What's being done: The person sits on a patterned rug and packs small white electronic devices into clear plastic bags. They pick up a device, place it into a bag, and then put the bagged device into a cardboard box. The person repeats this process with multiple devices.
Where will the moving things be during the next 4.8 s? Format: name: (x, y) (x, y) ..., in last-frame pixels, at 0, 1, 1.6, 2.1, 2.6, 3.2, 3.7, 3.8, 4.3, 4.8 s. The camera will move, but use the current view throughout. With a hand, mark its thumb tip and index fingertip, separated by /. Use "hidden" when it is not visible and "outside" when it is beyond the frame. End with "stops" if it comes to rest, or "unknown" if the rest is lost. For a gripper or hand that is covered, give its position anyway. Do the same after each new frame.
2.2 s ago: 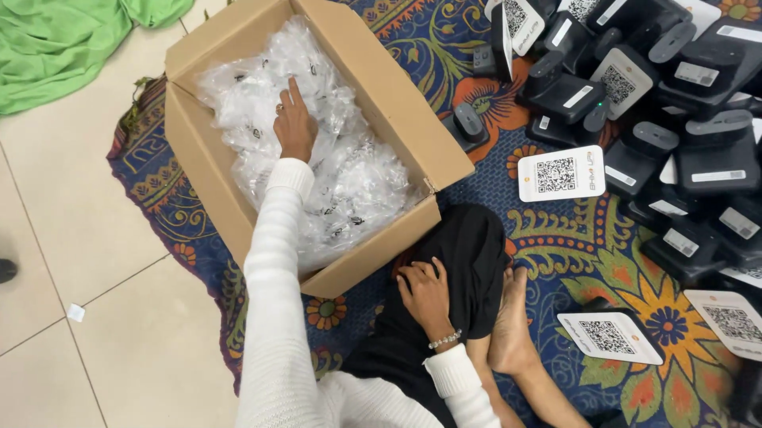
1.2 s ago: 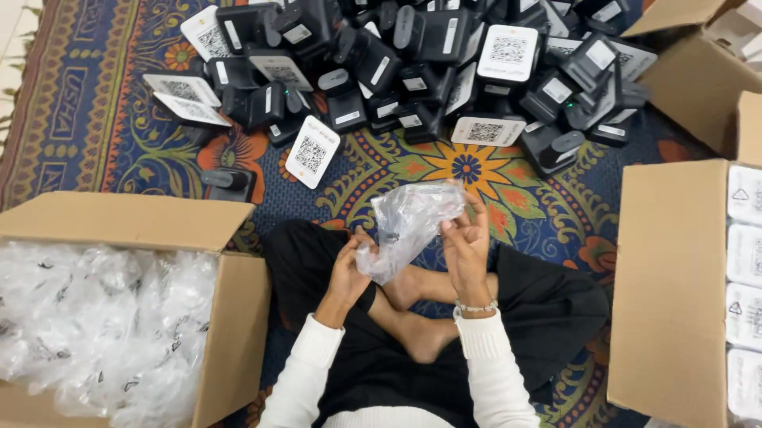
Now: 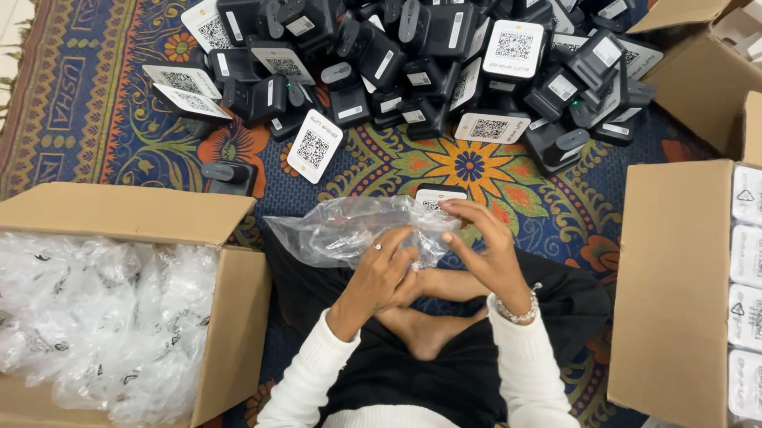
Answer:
clear plastic bag: (361, 231) (429, 248) (445, 251) (449, 256) (441, 252) (439, 257) (414, 234) (411, 231) (414, 226) (424, 214)
left hand: (412, 268)/(411, 253) (436, 275)/(443, 266) (418, 256)/(424, 241) (421, 259)/(422, 246) (402, 242)/(401, 233) (426, 212)/(421, 190) (408, 147)/(417, 145) (378, 134)/(391, 130) (373, 145)/(384, 137) (345, 154)/(353, 154)
right hand: (445, 235)/(446, 210) (522, 203)/(526, 201) (549, 230)/(554, 228) (549, 230)/(557, 230) (546, 239)/(550, 239) (495, 205)/(501, 203) (499, 217)/(502, 192) (475, 236)/(479, 212) (437, 263)/(469, 237) (506, 237)/(515, 234)

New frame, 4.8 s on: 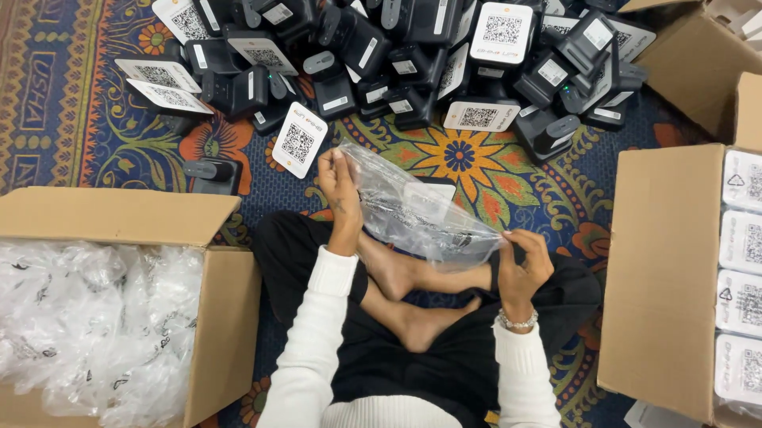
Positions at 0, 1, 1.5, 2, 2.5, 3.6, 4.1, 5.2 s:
clear plastic bag: (417, 214) (445, 238) (447, 255) (441, 229) (420, 233) (404, 245) (415, 232) (371, 221)
left hand: (335, 154)/(343, 153) (361, 183)/(361, 180) (376, 191)/(376, 172) (383, 210)/(383, 194) (384, 218)/(374, 195) (353, 219)/(343, 198) (344, 222)/(339, 221) (309, 201)/(298, 185)
right hand: (501, 237)/(509, 234) (530, 240)/(537, 240) (517, 256)/(531, 244) (508, 214)/(514, 208) (482, 221)/(469, 230) (473, 270)/(476, 268) (482, 275)/(490, 275) (429, 256)/(435, 251)

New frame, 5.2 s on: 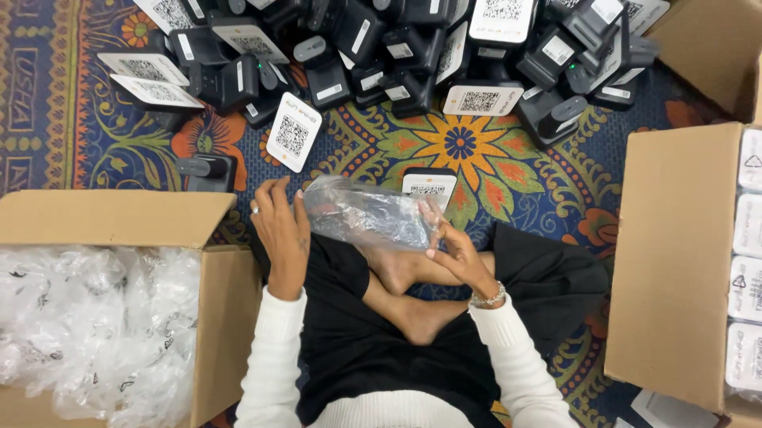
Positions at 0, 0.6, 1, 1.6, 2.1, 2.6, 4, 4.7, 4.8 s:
clear plastic bag: (369, 215) (270, 241) (282, 230) (308, 203) (306, 158) (320, 156) (410, 196) (436, 204) (435, 201)
white-faced QR code device: (427, 190) (427, 190) (427, 190) (427, 190) (424, 183) (472, 207) (435, 212) (434, 190) (432, 184)
left hand: (303, 195)/(291, 179) (357, 183)/(344, 169) (346, 182)/(349, 158) (364, 166)/(361, 157) (396, 160)/(385, 150) (396, 165)/(394, 162) (473, 268)/(490, 232) (458, 261)/(474, 244) (451, 247)/(465, 234)
right hand: (429, 250)/(436, 245) (374, 228)/(377, 215) (383, 226)/(385, 198) (391, 224)/(395, 206) (425, 171)/(434, 153) (492, 195)/(494, 188) (464, 247)/(477, 230) (435, 227)/(433, 204) (446, 217)/(446, 195)

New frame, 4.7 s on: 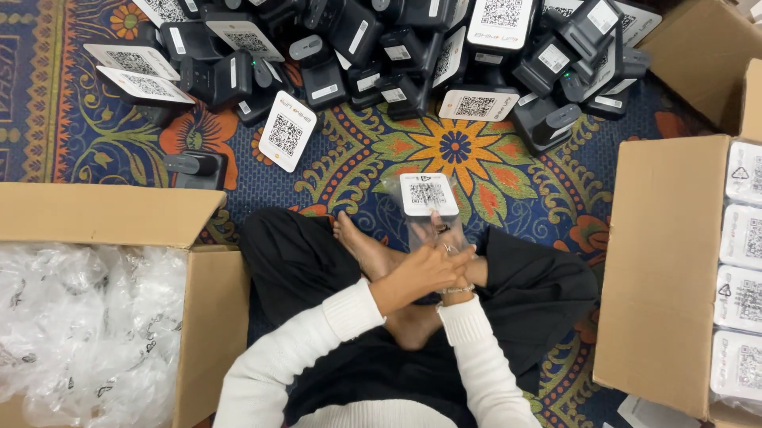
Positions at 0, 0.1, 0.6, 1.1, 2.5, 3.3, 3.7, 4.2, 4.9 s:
clear plastic bag: (429, 212) (429, 205) (428, 204) (429, 210) (420, 181) (450, 220) (662, 278) outside outside
white-faced QR code device: (427, 197) (425, 191) (425, 188) (428, 194) (416, 195) (431, 220) (568, 262) outside outside
left hand: (451, 268)/(467, 251) (444, 255)/(457, 242) (407, 231)/(409, 221) (380, 210)/(377, 204) (376, 196)/(399, 172) (412, 237)/(402, 231) (485, 271)/(475, 266) (614, 392)/(675, 349) (666, 323)/(666, 315)
right hand: (428, 234)/(426, 211) (439, 224)/(438, 202) (445, 233)/(466, 190) (478, 226)/(481, 208) (450, 219)/(438, 188) (438, 230)/(453, 221) (514, 270)/(546, 257) (587, 373)/(626, 346) (722, 400)/(704, 381)

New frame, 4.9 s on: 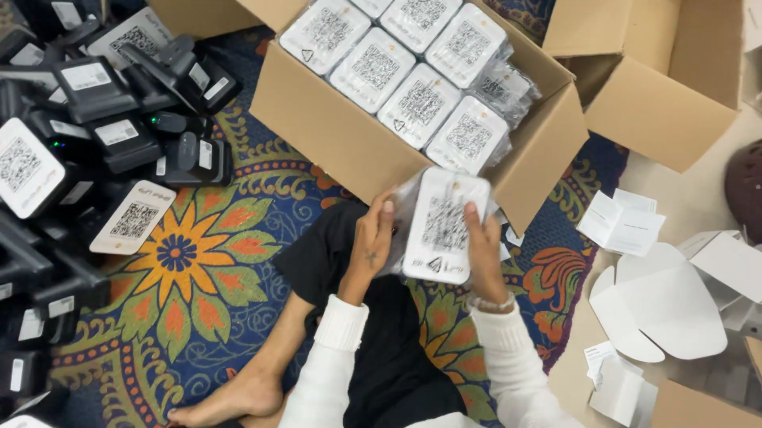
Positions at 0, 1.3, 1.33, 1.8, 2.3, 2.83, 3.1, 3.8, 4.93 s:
clear plastic bag: (438, 226) (506, 10) (504, 9) (516, 12) (568, 120) stops
white-faced QR code device: (445, 225) (506, 10) (504, 9) (515, 12) (565, 119) stops
cardboard box of bagged devices: (417, 89) (417, 89) (417, 89) (417, 89) (423, 79) (435, 132) (470, 155) (506, 181) (575, 185)
left hand: (392, 205)/(394, 192) (379, 217)/(377, 205) (379, 217)/(377, 206) (383, 218)/(379, 206) (389, 219)/(379, 195) (377, 221)/(371, 190) (408, 250)/(405, 208) (383, 167)/(338, 143) (473, 260)/(470, 221)
right hand: (473, 202)/(461, 194) (513, 51)/(552, 39) (503, 54)/(536, 38) (492, 60)/(514, 42) (467, 197)/(486, 182) (472, 260)/(489, 256) (531, 287)/(551, 286) (550, 320)/(580, 319) (628, 102)/(637, 91)

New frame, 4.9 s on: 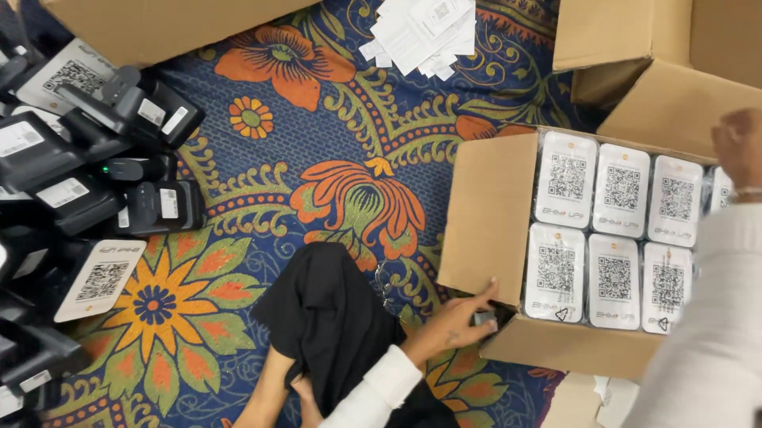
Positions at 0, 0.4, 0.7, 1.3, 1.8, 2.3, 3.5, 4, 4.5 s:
cardboard box of bagged devices: (619, 244) (655, 262) stops
empty cardboard box: (679, 65) (694, 64) (682, 62) (662, 15) (408, 155) (378, 141) (401, 125) (389, 114) (400, 114)
left hand: (488, 322)/(489, 273) (420, 299)/(420, 268) (436, 299)/(436, 262) (427, 283)/(423, 256) (367, 263)/(327, 218) (340, 216)/(291, 195) (431, 216)/(373, 216) (266, 144)/(192, 115) (236, 104)/(225, 99)
right hand: (701, 125)/(715, 113) (641, 104)/(692, 66) (648, 86)/(678, 71) (700, 104)/(722, 81) (503, 286)/(497, 281) (446, 283)/(439, 281) (496, 174)/(532, 136) (446, 178)/(469, 147) (437, 202)/(465, 163)

